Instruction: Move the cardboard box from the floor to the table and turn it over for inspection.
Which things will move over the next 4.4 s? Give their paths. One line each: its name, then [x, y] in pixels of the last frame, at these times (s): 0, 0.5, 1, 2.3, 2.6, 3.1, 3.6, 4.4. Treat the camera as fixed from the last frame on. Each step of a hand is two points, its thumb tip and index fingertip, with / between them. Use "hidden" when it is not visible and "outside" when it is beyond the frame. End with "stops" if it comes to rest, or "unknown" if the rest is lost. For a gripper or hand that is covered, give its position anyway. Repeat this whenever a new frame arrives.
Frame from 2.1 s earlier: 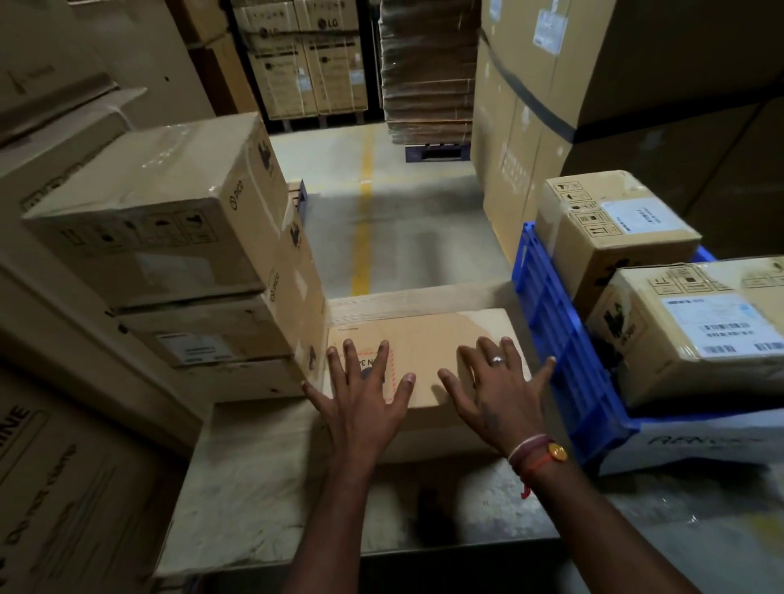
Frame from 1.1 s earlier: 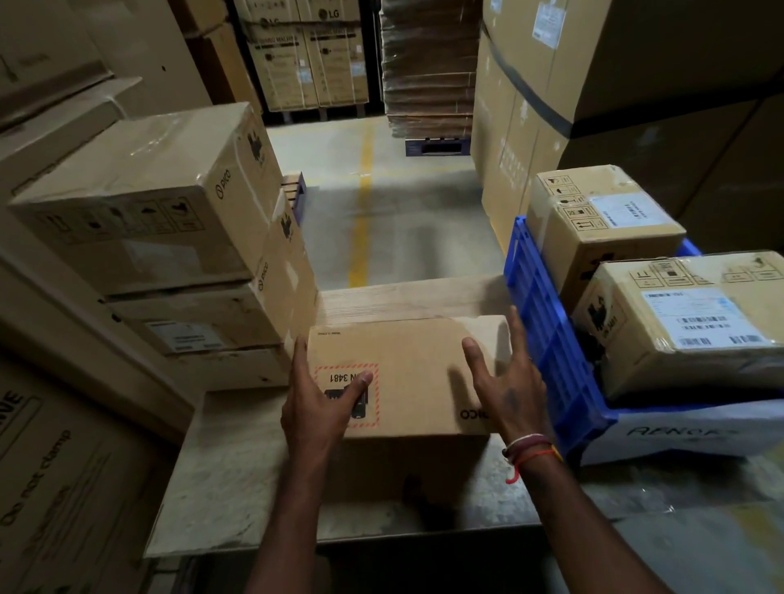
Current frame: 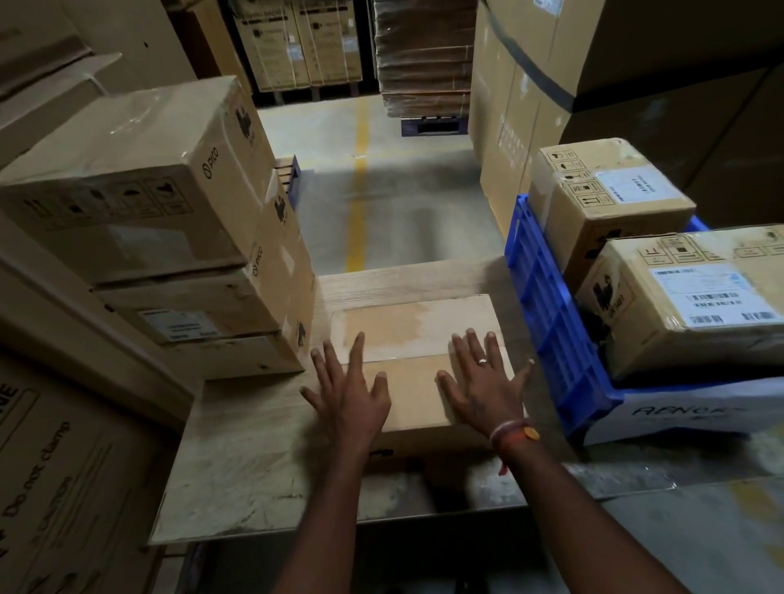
small brown PICO cardboard box: [419, 374] [418, 374] [420, 371] [424, 325] [420, 341] [421, 340] [420, 341] [411, 343]
left hand: [379, 375]/[358, 337] [395, 368]/[382, 332] [414, 367]/[405, 333] [337, 309]/[317, 312] [345, 341]/[310, 331] [410, 331]/[406, 294] [410, 331]/[406, 297] [410, 375]/[322, 379]
right hand: [443, 368]/[456, 330] [430, 358]/[443, 330] [430, 352]/[437, 318] [517, 318]/[527, 303] [489, 313]/[501, 297] [425, 338]/[426, 311] [416, 316]/[419, 283] [416, 315]/[424, 276]

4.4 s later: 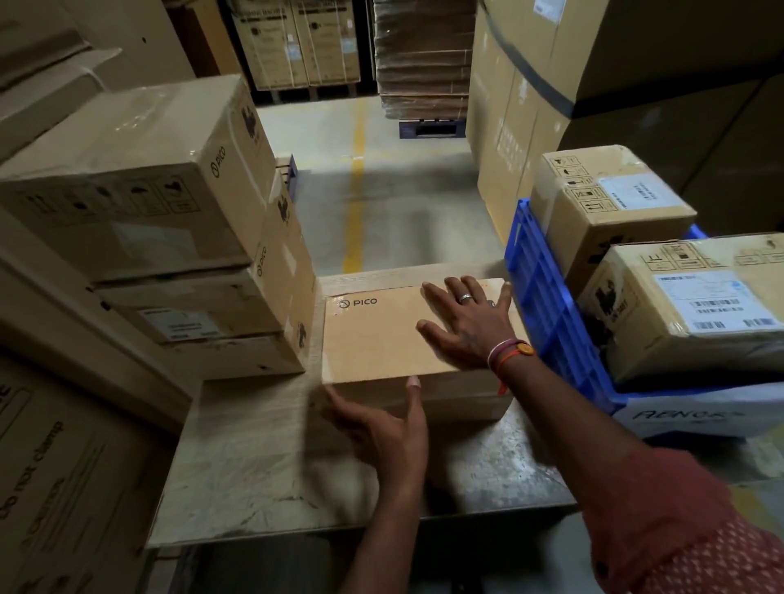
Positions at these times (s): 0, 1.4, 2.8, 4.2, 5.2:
small brown PICO cardboard box: [416, 345] [427, 325] [430, 332] [426, 331] [432, 347]
left hand: [416, 378]/[328, 381] [392, 387]/[370, 346] [407, 275]/[377, 245] [390, 330]/[374, 317] [408, 316]/[394, 293]
right hand: [422, 317]/[429, 278] [501, 333]/[476, 330] [428, 275]/[443, 247] [427, 310]/[448, 278] [428, 305]/[436, 282]

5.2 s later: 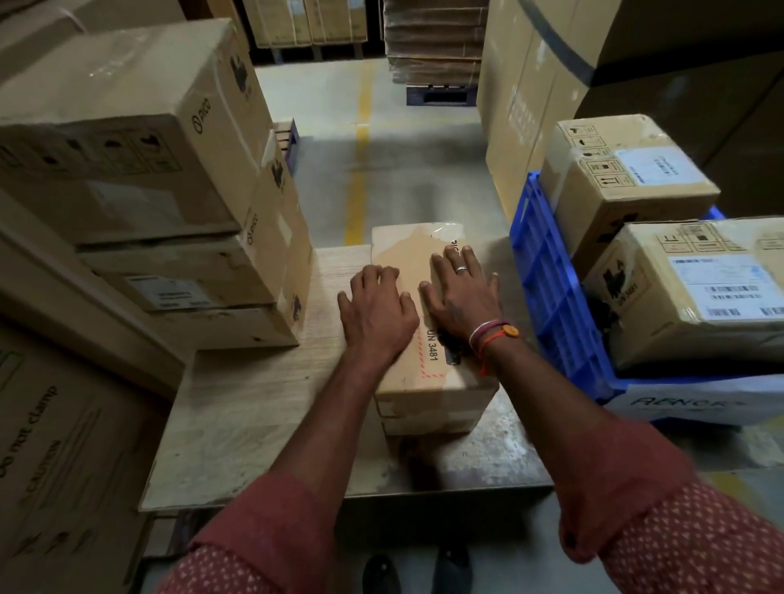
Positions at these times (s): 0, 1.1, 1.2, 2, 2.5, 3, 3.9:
small brown PICO cardboard box: [429, 325] [428, 289] [428, 266] [425, 299] [432, 301] [429, 302] [417, 310]
left hand: [405, 292]/[392, 267] [409, 274]/[360, 229] [403, 287]/[353, 222] [393, 251]/[392, 209] [411, 250]/[400, 217] [416, 264]/[391, 223] [404, 390]/[362, 346]
right hand: [427, 281]/[436, 257] [456, 193]/[487, 166] [455, 198]/[476, 183] [428, 260]/[444, 222] [433, 265]/[443, 225] [417, 233]/[439, 195] [447, 369]/[468, 314]

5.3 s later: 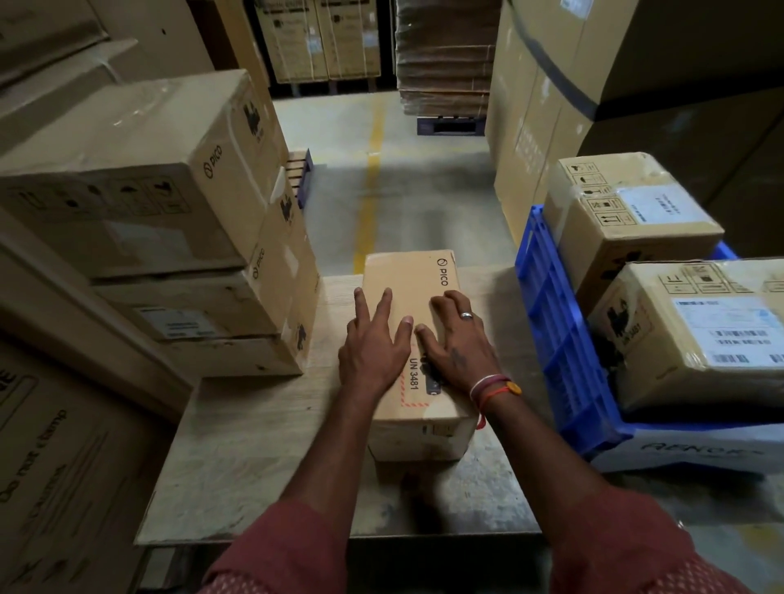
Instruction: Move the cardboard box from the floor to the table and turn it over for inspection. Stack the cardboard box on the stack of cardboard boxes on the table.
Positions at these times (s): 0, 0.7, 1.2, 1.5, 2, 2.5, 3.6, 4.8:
small brown PICO cardboard box: [416, 349] [415, 344] [414, 348] [417, 326] [354, 15] outside outside [9, 50]
left hand: [407, 316]/[385, 287] [433, 403]/[395, 374] [394, 346]/[377, 337] [396, 330]/[391, 334] [228, 35]/[285, 87] [17, 67]/[21, 26] outside outside
right hand: [418, 328]/[432, 304] [425, 328]/[439, 293] [428, 331]/[455, 296] [449, 304]/[459, 281] outside outside outside [76, 95]/[152, 17]

